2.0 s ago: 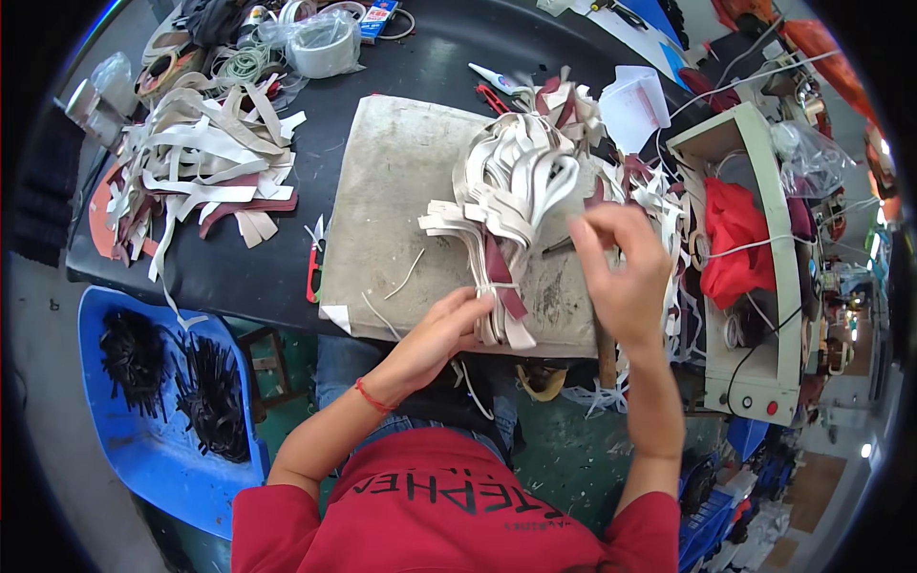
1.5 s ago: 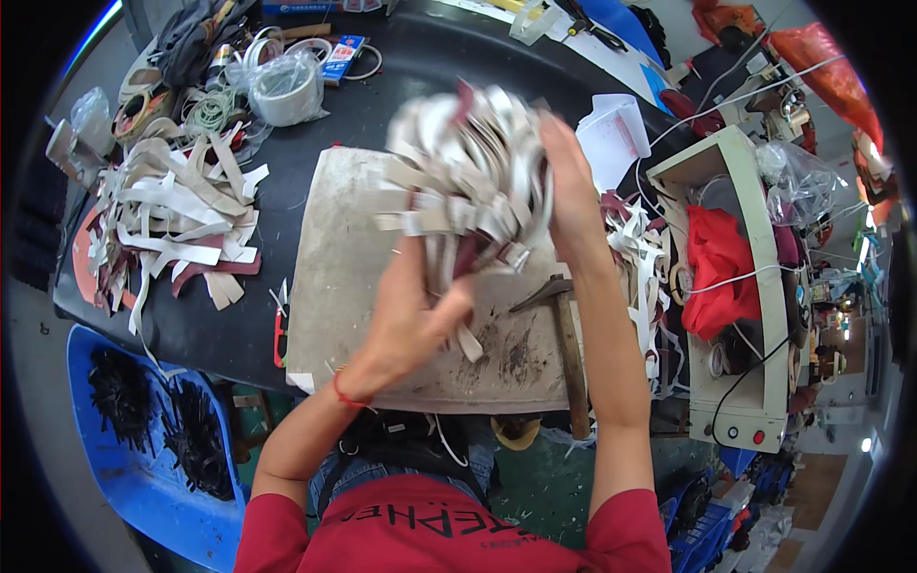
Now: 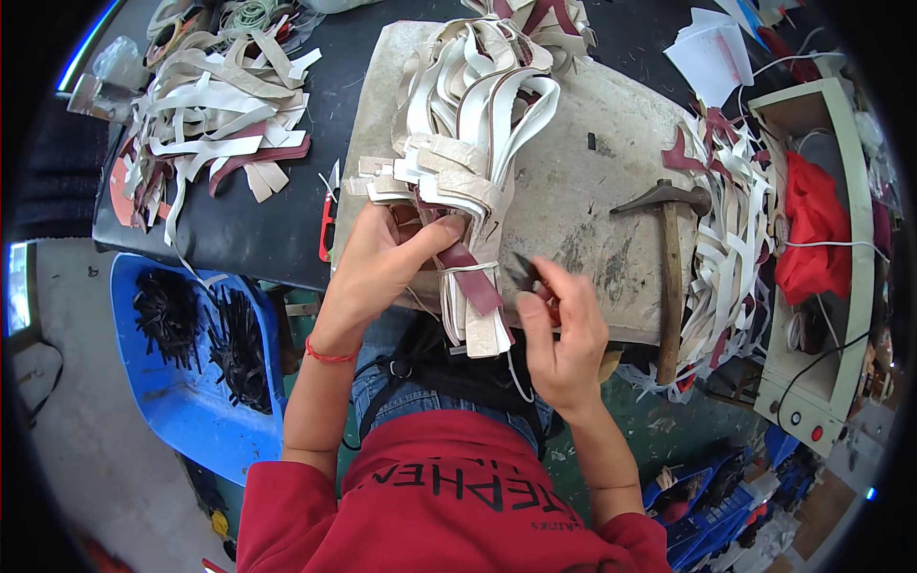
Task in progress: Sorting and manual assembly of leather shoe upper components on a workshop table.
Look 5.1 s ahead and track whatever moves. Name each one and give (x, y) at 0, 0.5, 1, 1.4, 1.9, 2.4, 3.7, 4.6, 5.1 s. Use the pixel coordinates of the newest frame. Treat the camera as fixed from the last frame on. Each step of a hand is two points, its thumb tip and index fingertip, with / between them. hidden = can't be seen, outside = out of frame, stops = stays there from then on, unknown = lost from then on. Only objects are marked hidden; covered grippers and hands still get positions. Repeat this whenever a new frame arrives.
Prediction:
large bundle of beige, white and maroon leather strips: (470, 150) (465, 143) (477, 151) (476, 149) (475, 153) (495, 143) stops
red thread snips: (533, 281) (519, 288) (519, 297) (523, 292) (528, 282) (647, 282) (570, 27) (554, 51) (532, 39)
left hand: (458, 227)/(456, 202) (455, 224)/(458, 220) (464, 244)/(463, 211) (469, 239)/(466, 210) (474, 252)/(476, 227) (477, 261)/(455, 225) (513, 29)/(501, 30) (505, 50)/(502, 43) (506, 44)/(497, 34)
right hand: (525, 298)/(543, 262) (505, 296)/(520, 272) (513, 305)/(521, 292) (513, 305)/(524, 284) (518, 291)/(529, 266) (625, 278)/(647, 238) (584, 8)/(561, 13) (553, 60)/(560, 51) (536, 53)/(549, 48)

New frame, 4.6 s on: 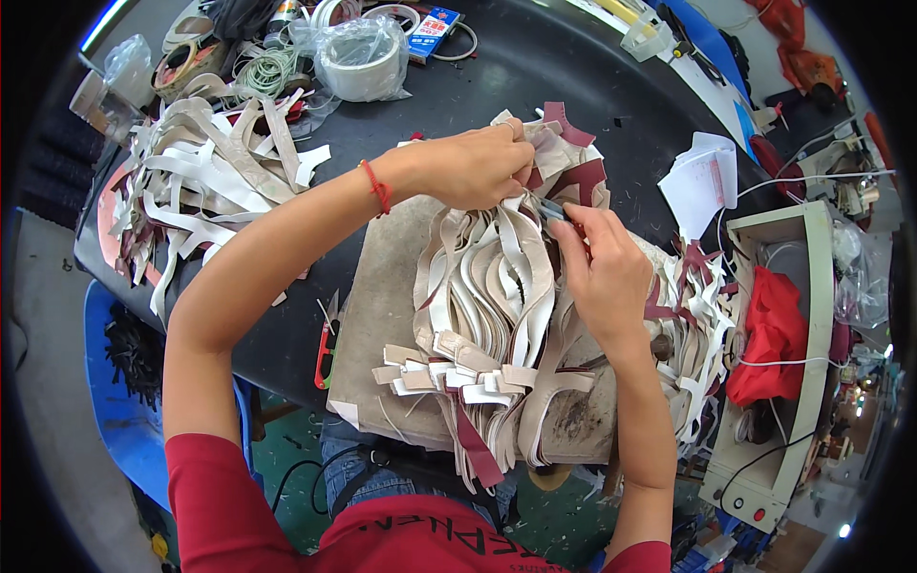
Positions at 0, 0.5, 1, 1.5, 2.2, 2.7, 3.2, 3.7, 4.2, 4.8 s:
large bundle of beige, white and maroon leather strips: (490, 298) (489, 295) (489, 292) (492, 292) (504, 288) (494, 293) (542, 347) (509, 313) (494, 331) (494, 331)
red thread snips: (563, 218) (546, 198) (544, 194) (545, 195) (572, 197) (675, 108) (640, 277) stops
small bunch of leather strips: hidden hidden hidden hidden hidden (547, 357) (559, 379) (669, 300) (586, 389) (586, 394)
left hand: (514, 195)/(512, 184) (516, 188)/(509, 174) (521, 187)/(515, 173) (516, 182)/(515, 168) (525, 183)/(526, 180) (487, 145)/(500, 121) (481, 357)/(522, 351) (511, 383)/(519, 372) (573, 444)/(565, 434) (561, 453)/(555, 447)
right hand: (559, 224)/(568, 211) (545, 210)/(558, 205) (540, 202)/(559, 206) (543, 202)/(562, 200) (557, 201)/(558, 206) (667, 85)/(641, 85) (556, 410)/(562, 411) (697, 358)/(701, 343) (574, 461)/(588, 440) (574, 461)/(576, 444)

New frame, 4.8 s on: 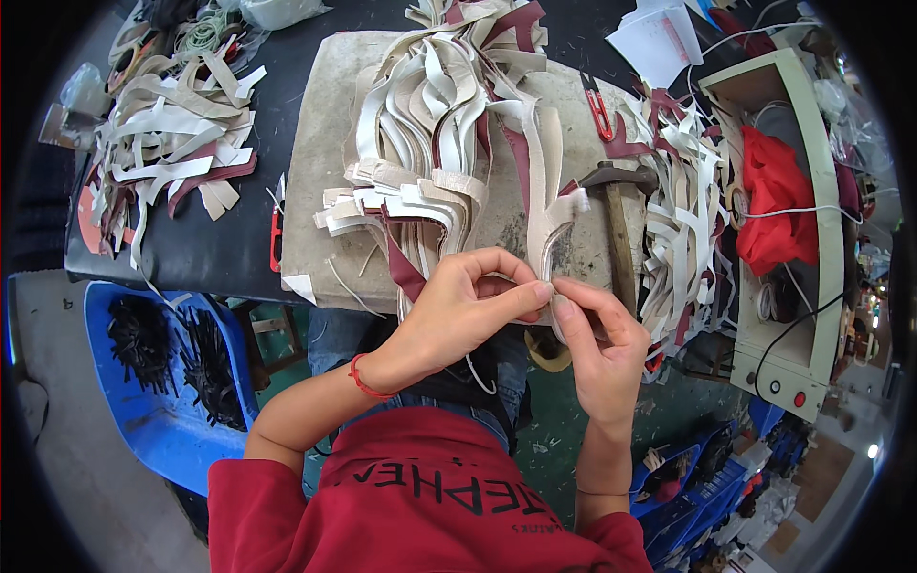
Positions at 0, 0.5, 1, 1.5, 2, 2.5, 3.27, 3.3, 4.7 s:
large bundle of beige, white and maroon leather strips: (423, 143) (423, 143) (423, 143) (423, 143) (423, 143) (423, 143) (423, 143) (423, 143) (421, 111)
small bunch of leather strips: (547, 201) (544, 214) (540, 229) (538, 232) (534, 228) (538, 218) (538, 202) (541, 201) (595, 7)
left hand: (542, 290)/(538, 290) (531, 288)/(523, 275) (531, 303)/(528, 302) (528, 310)/(522, 305) (523, 307)/(517, 304) (526, 300)/(521, 286) (527, 280)/(521, 264) (528, 279)/(519, 260) (481, 244)/(480, 169)
right hand: (564, 304)/(561, 282) (561, 309)/(560, 294) (548, 311)/(550, 297) (541, 315)/(547, 302) (534, 316)/(546, 300) (547, 305)/(557, 285) (547, 291)/(558, 273) (547, 292)/(560, 272) unknown

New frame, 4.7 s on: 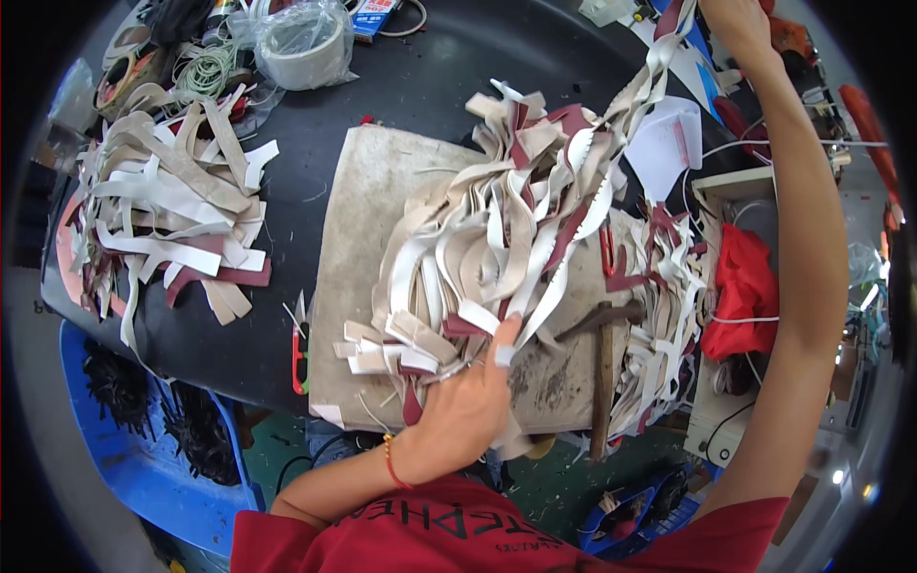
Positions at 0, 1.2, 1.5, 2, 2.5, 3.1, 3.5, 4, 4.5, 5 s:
large bundle of beige, white and maroon leather strips: (458, 258) (479, 323) (467, 293) (470, 291) (454, 283) stops
small bunch of leather strips: (623, 122) (754, 185) (779, 230) (797, 272) (805, 298) hidden hidden hidden hidden hidden
few loose white and maroon leather strips: (552, 279) (616, 240) (568, 169) (565, 199) (699, 133) (736, 108) (53, 209) hidden hidden (135, 243)
left hand: (495, 380)/(504, 318) (558, 251)/(623, 253) (516, 223)/(560, 209) (501, 214)/(524, 206) (667, 88)/(656, 75) outside unknown

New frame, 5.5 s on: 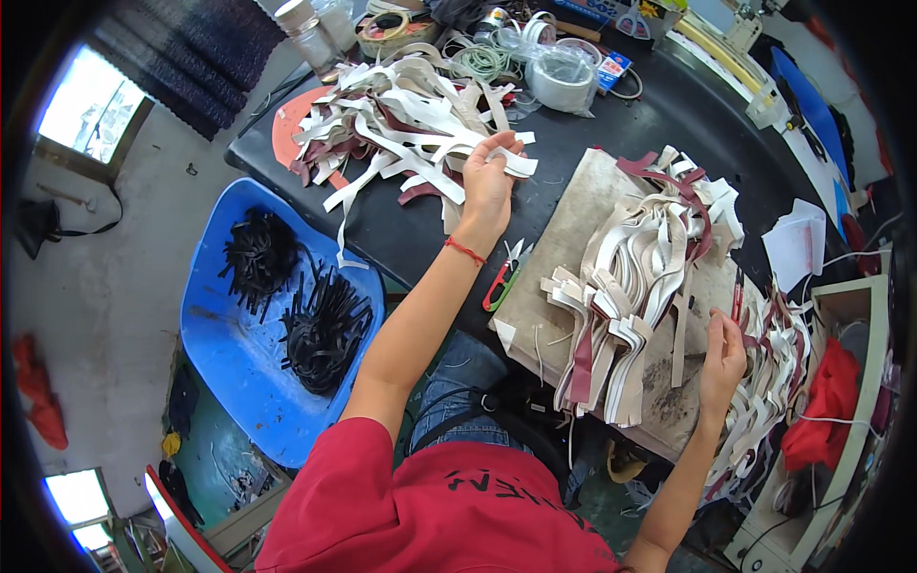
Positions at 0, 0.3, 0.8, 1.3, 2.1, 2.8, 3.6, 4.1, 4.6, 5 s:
few loose white and maroon leather strips: (437, 143) (406, 103) (360, 87) (296, 47) (448, 144) stops
small stack of beige and maroon leather strips: hidden hidden hidden hidden (640, 346) (685, 338) (638, 332) (649, 331) (649, 336) (664, 343)
left hand: (505, 155)/(509, 134) (415, 73)/(416, 48) (345, 63)/(348, 25) outside (441, 129)/(461, 147) (619, 377)/(635, 357) (636, 350)/(643, 340) (646, 361)/(653, 355) (647, 347)/(657, 359) (654, 360)/(659, 358)
right hand: (717, 322)/(714, 312) (714, 331)/(714, 321) (707, 342)/(710, 328) (710, 337)/(711, 325) (650, 351)/(667, 335) (674, 349)/(684, 327) (674, 327)/(681, 321) (655, 376)/(665, 353) (644, 386)/(663, 362) (651, 389)/(663, 372)

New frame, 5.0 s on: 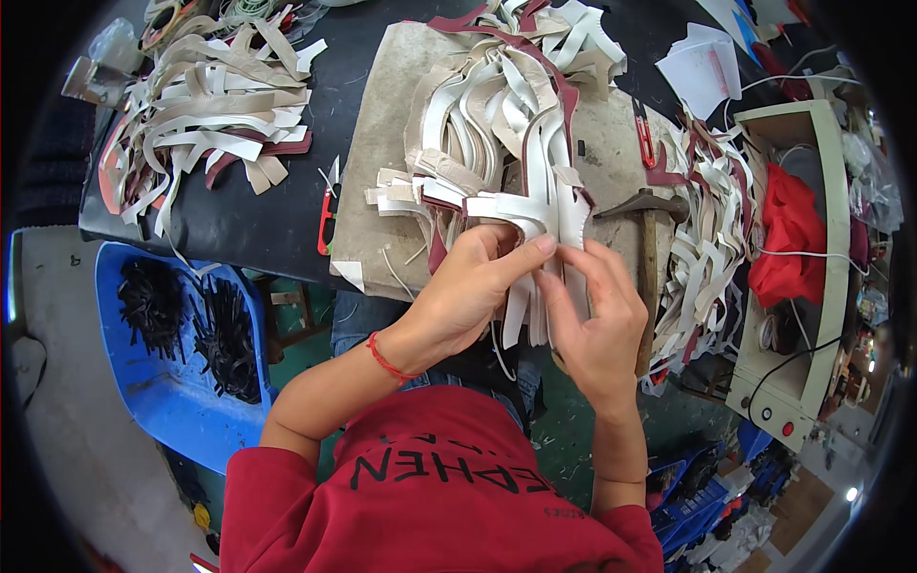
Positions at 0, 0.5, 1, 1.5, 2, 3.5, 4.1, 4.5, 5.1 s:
small stack of beige and maroon leather strips: (556, 212) (563, 215) (562, 212) (599, 156) hidden hidden hidden hidden hidden
small stack of white and beige leather strips: hidden hidden hidden (504, 199) (531, 209) (549, 216) (537, 217) stops
left hand: (545, 239)/(556, 232) (546, 245)/(544, 230) (521, 210)/(585, 222) (516, 252)/(518, 221) (556, 280)/(551, 279) (531, 296)/(526, 290) stops
right hand: (558, 275)/(565, 250) (565, 285)/(570, 265) (550, 290)/(566, 262) (624, 263)/(628, 232) (571, 292)/(575, 276) (556, 295)/(562, 284) (549, 299)/(553, 293) stops

